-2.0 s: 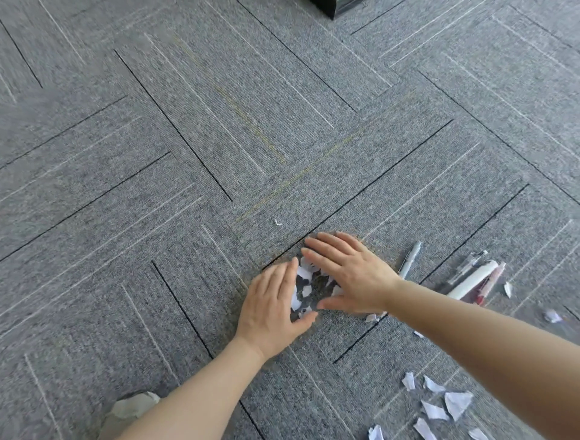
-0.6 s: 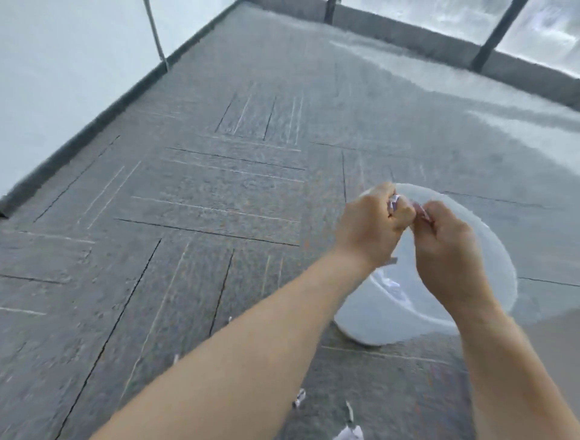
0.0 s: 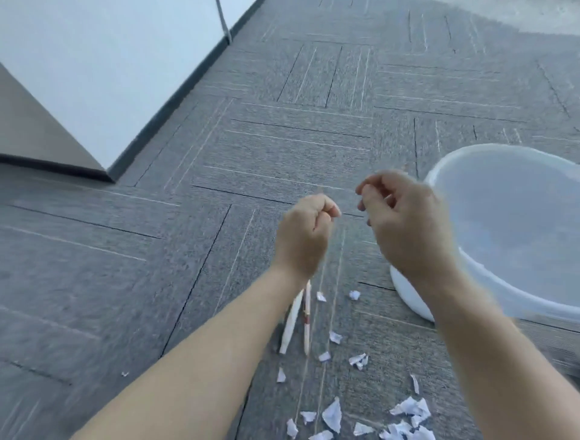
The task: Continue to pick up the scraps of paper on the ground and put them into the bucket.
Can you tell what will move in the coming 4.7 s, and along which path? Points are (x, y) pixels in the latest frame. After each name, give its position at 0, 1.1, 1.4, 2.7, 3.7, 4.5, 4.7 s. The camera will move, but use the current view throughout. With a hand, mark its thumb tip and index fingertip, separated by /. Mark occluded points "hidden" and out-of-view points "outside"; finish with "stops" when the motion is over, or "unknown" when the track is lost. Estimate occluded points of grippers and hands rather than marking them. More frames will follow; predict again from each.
left hand: (320, 217)/(338, 220) (119, 397)/(120, 380) (142, 388)/(136, 391) outside (146, 411)/(154, 417) (162, 408)/(165, 407) (177, 404)/(171, 412)
right hand: (366, 185)/(357, 193) (186, 382)/(173, 373) (184, 410)/(177, 386) (210, 379)/(212, 382) (192, 352)/(211, 367) (214, 360)/(221, 368) (235, 367)/(229, 376)

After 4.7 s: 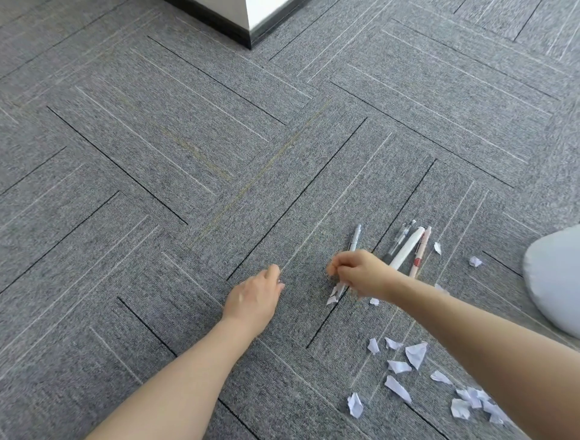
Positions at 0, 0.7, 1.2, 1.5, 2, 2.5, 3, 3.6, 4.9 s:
left hand: (282, 278)/(274, 282) (288, 273)/(284, 277) (354, 297)/(353, 307) (361, 286)/(359, 294) (439, 310)/(432, 289) (436, 253)/(434, 253) (447, 252)/(451, 231) (432, 257)/(441, 253) (386, 218)/(394, 217)
right hand: (341, 272)/(333, 278) (355, 267)/(356, 275) (380, 299)/(376, 288) (379, 291)/(382, 297) (443, 288)/(446, 284) (481, 271)/(483, 263) (477, 258)/(477, 260) (470, 253)/(470, 259) (455, 242)/(450, 225)

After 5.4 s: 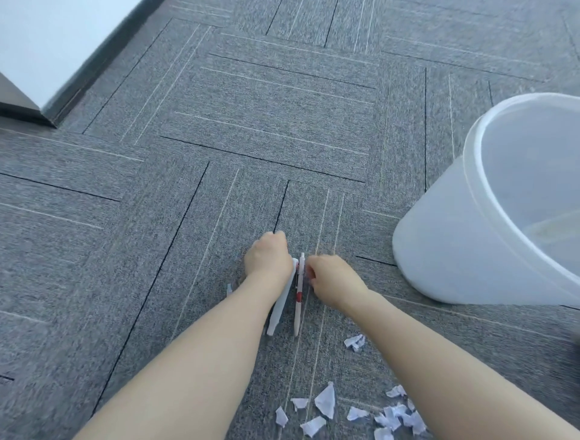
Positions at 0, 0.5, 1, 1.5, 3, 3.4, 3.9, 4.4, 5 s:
bunch of white paper scraps: (355, 413) (355, 413) (355, 413) (344, 392) (345, 404) (352, 407) (338, 387) (372, 345) (551, 300)
left hand: (278, 249)/(280, 244) (277, 246)/(280, 252) (301, 346)/(307, 347) (298, 407)/(320, 373) outside/(300, 397) outside/(329, 384) (342, 407)/(331, 394) (339, 378)/(318, 401) (489, 146)/(462, 227)
right hand: (320, 275)/(313, 277) (340, 295)/(340, 300) (344, 338)/(344, 331) (368, 390)/(349, 349) (391, 397)/(389, 355) outside/(371, 380) (346, 395)/(350, 387) (370, 338)/(371, 352) (573, 199)/outside

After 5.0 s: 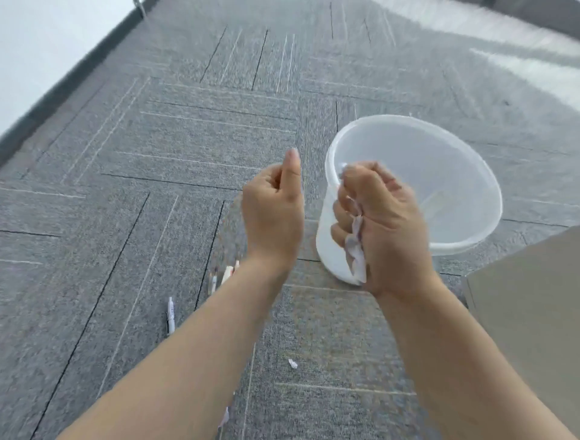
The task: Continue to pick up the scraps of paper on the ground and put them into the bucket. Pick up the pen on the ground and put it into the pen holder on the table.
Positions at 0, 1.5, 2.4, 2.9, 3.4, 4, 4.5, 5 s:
light blue pen: (170, 318) (170, 318) (170, 318) (170, 318) (184, 289) (159, 167) hidden hidden
clear black pen: (213, 283) (213, 283) (213, 283) (213, 283) (213, 283) (175, 164) hidden hidden
thick white marker: (227, 275) (227, 275) (227, 275) (227, 275) (231, 282) (220, 167) hidden hidden
pink pen with red band: (237, 267) (237, 267) (237, 267) (237, 267) (235, 273) (208, 160) hidden hidden
bunch of white paper scraps: (356, 240) hidden (376, 222) stops
left hand: (294, 147)/(289, 199) (233, 394)/(232, 381) (340, 151)/(346, 153) (178, 325)/(161, 324) (182, 308)/(175, 306) (178, 187)/(179, 187) unknown
right hand: (339, 172)/(356, 185) (287, 358)/(290, 357) (448, 174)/(431, 167) (219, 284)/(236, 278) (242, 291)/(245, 293) (197, 177)/(207, 192) unknown

